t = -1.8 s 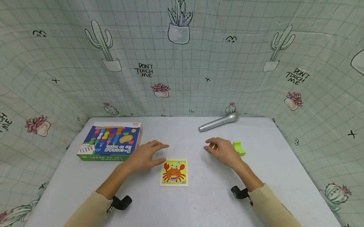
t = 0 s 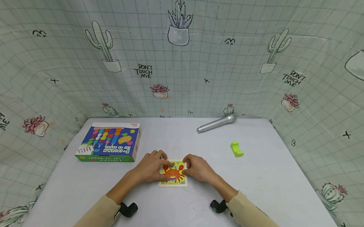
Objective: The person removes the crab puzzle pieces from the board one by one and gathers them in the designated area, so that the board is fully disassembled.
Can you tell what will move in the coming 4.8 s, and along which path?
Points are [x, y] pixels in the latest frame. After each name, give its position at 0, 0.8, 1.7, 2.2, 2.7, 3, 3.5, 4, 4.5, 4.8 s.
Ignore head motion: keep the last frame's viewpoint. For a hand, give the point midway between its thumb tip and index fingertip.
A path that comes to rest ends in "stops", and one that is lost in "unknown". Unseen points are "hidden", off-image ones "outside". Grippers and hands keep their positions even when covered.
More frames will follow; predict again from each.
yellow puzzle piece with red crab claw: [181, 166] [181, 166] [181, 166] [182, 165] [182, 165] [189, 163] [211, 161] [217, 162] stops
right hand: [184, 167] [184, 166] [185, 163] [186, 162] [187, 162] [194, 160] [214, 157] [219, 157] stops

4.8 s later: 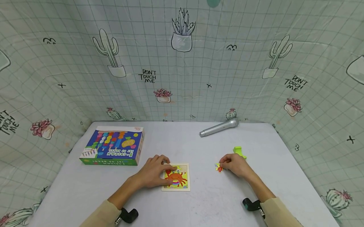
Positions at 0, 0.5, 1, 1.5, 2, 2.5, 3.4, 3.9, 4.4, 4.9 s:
right hand: [221, 164] [221, 164] [222, 164] [219, 163] [199, 164] [184, 169] stops

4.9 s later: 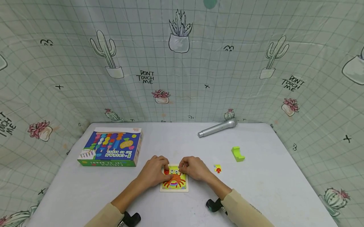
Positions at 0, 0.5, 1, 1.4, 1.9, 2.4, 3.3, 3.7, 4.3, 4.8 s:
yellow puzzle piece with crab eyes: [175, 170] [175, 170] [174, 170] [174, 170] [175, 170] [189, 166] [206, 169] stops
right hand: [181, 168] [182, 169] [182, 169] [182, 170] [182, 169] [196, 166] [212, 168] stops

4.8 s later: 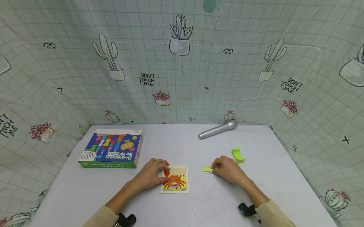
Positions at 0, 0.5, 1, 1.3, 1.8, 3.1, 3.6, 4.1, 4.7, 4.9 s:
right hand: [213, 169] [214, 169] [211, 167] [198, 166] [177, 172] [173, 172] [173, 173] [174, 168] stops

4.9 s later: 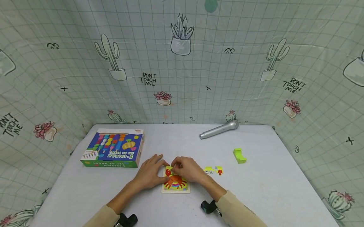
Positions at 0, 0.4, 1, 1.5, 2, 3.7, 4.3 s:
yellow puzzle piece with red crab claw: [168, 171] [168, 171] [184, 166] [195, 169] [199, 170] stops
right hand: [174, 168] [174, 167] [189, 162] [200, 165] stops

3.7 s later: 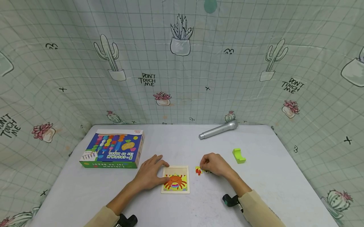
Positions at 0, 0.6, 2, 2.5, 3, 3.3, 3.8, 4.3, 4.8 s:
yellow puzzle piece with orange crab side: [183, 180] [183, 180] [183, 180] [183, 180] [183, 179] [183, 179] [185, 177] [205, 175] [215, 180]
right hand: [202, 166] [202, 166] [186, 179] [186, 179] [186, 178] [187, 176] [191, 174] [209, 171] [219, 175]

